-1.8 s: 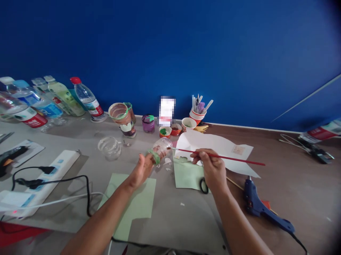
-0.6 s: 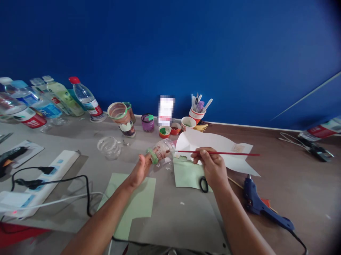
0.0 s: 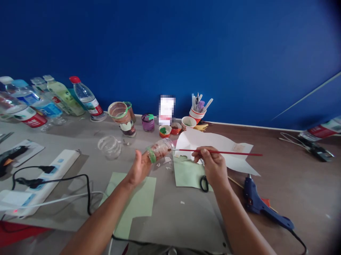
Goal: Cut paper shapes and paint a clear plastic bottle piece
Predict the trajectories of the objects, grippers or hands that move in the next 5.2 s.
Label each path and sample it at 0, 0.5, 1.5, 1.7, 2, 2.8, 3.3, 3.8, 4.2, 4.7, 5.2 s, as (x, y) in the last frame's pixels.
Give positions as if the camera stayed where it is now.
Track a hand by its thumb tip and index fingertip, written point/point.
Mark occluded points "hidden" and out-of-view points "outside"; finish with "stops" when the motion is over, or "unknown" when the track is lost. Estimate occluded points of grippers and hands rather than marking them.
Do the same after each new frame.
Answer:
long red paintbrush: (215, 152) (215, 153) (219, 156) (212, 157) (211, 158) (211, 156) (214, 163) (210, 159) (218, 156) (223, 156) (217, 154)
left hand: (138, 147)/(163, 147) (137, 145)/(162, 146) (129, 143)/(156, 144) (128, 144)/(155, 143) (128, 144)/(154, 143) (128, 143)/(155, 141) (138, 151)/(161, 148) (141, 151)/(161, 148) (141, 151)/(163, 146) (141, 150)/(160, 146) (144, 154)/(160, 153)
right hand: (204, 148)/(200, 150) (204, 149)/(200, 151) (200, 151)/(195, 153) (198, 152)/(194, 153) (196, 152)/(191, 154) (198, 154)/(192, 154) (195, 158)/(189, 157) (196, 154)/(191, 154) (198, 153)/(193, 153) (209, 149)/(204, 148) (203, 147)/(199, 146)

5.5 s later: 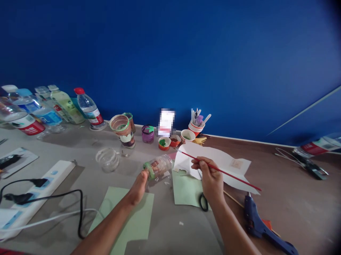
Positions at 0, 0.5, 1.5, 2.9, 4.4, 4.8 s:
long red paintbrush: (216, 169) (200, 148) (204, 135) (200, 133) (204, 169) (204, 179)
left hand: (144, 170)/(156, 169) (140, 168)/(159, 170) (139, 168)/(161, 169) (141, 169)/(158, 171) (142, 167)/(163, 161) (142, 167)/(163, 166)
right hand: (202, 160)/(197, 158) (184, 145)/(180, 144) (189, 133)/(186, 136) (188, 133)/(185, 135) (200, 165)/(198, 167) (194, 179)/(193, 179)

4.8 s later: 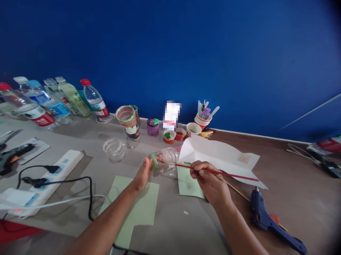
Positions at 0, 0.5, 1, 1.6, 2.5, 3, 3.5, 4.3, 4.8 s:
clear plastic bottle piece with green rim: (164, 159) (164, 158) (164, 158) (161, 156) (162, 156) (162, 156) (159, 153) (160, 153) (164, 155)
long red paintbrush: (210, 171) (210, 173) (213, 174) (221, 171) (217, 171) (219, 171) (219, 170) (213, 169) (213, 172)
left hand: (147, 157)/(167, 157) (144, 150)/(165, 156) (141, 148)/(163, 157) (137, 148)/(163, 152) (136, 147)/(164, 151) (135, 146)/(163, 149) (132, 147)/(158, 146) (134, 147)/(161, 148) (146, 158)/(168, 152)

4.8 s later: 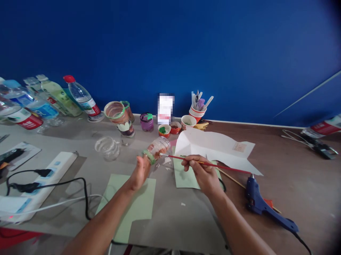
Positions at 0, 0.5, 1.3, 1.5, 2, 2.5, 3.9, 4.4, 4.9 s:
long red paintbrush: (207, 164) (214, 161) (208, 163) (213, 161) (214, 159) (213, 161) (212, 169) (217, 165) (217, 163)
left hand: (138, 155)/(161, 147) (144, 157)/(156, 148) (153, 165)/(160, 150) (150, 164)/(159, 149) (140, 154)/(154, 144) (140, 154)/(159, 145) (155, 170)/(158, 147) (159, 172)/(159, 146) (160, 172)/(160, 147)
right hand: (191, 160)/(188, 159) (197, 158)/(192, 157) (195, 160)/(191, 159) (197, 158)/(193, 157) (199, 156)/(194, 155) (198, 157)/(194, 156) (195, 161)/(188, 161) (197, 159)/(191, 161) (200, 159)/(195, 159)

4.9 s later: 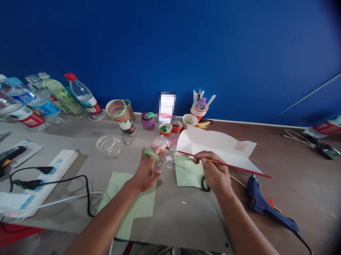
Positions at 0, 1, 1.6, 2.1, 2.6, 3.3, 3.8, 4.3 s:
long red paintbrush: (218, 162) (209, 162) (205, 162) (205, 161) (208, 167) (208, 169) (207, 165) (207, 161)
left hand: (161, 171)/(161, 145) (150, 162)/(161, 146) (141, 155)/(160, 146) (134, 145)/(160, 143) (136, 146)/(161, 144) (141, 150)/(156, 144) unknown
right hand: (202, 158)/(197, 158) (193, 160)/(189, 161) (192, 159)/(188, 159) (191, 159)/(188, 159) (192, 162)/(187, 160) (190, 163)/(184, 163) (191, 160)/(187, 160) (191, 159)/(188, 158)

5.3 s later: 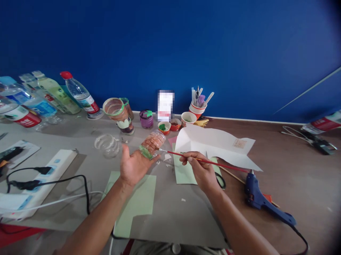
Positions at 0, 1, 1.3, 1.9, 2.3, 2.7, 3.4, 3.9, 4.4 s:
long red paintbrush: (204, 161) (207, 161) (207, 161) (207, 160) (213, 157) (208, 160) (206, 164) (207, 163) (203, 166)
right hand: (189, 157)/(185, 156) (191, 157)/(185, 156) (191, 157)/(186, 156) (194, 155)/(189, 155) (197, 153)/(192, 152) (192, 156)/(187, 156) (190, 157)/(184, 157) (189, 158)/(183, 159) (186, 162)/(179, 162)

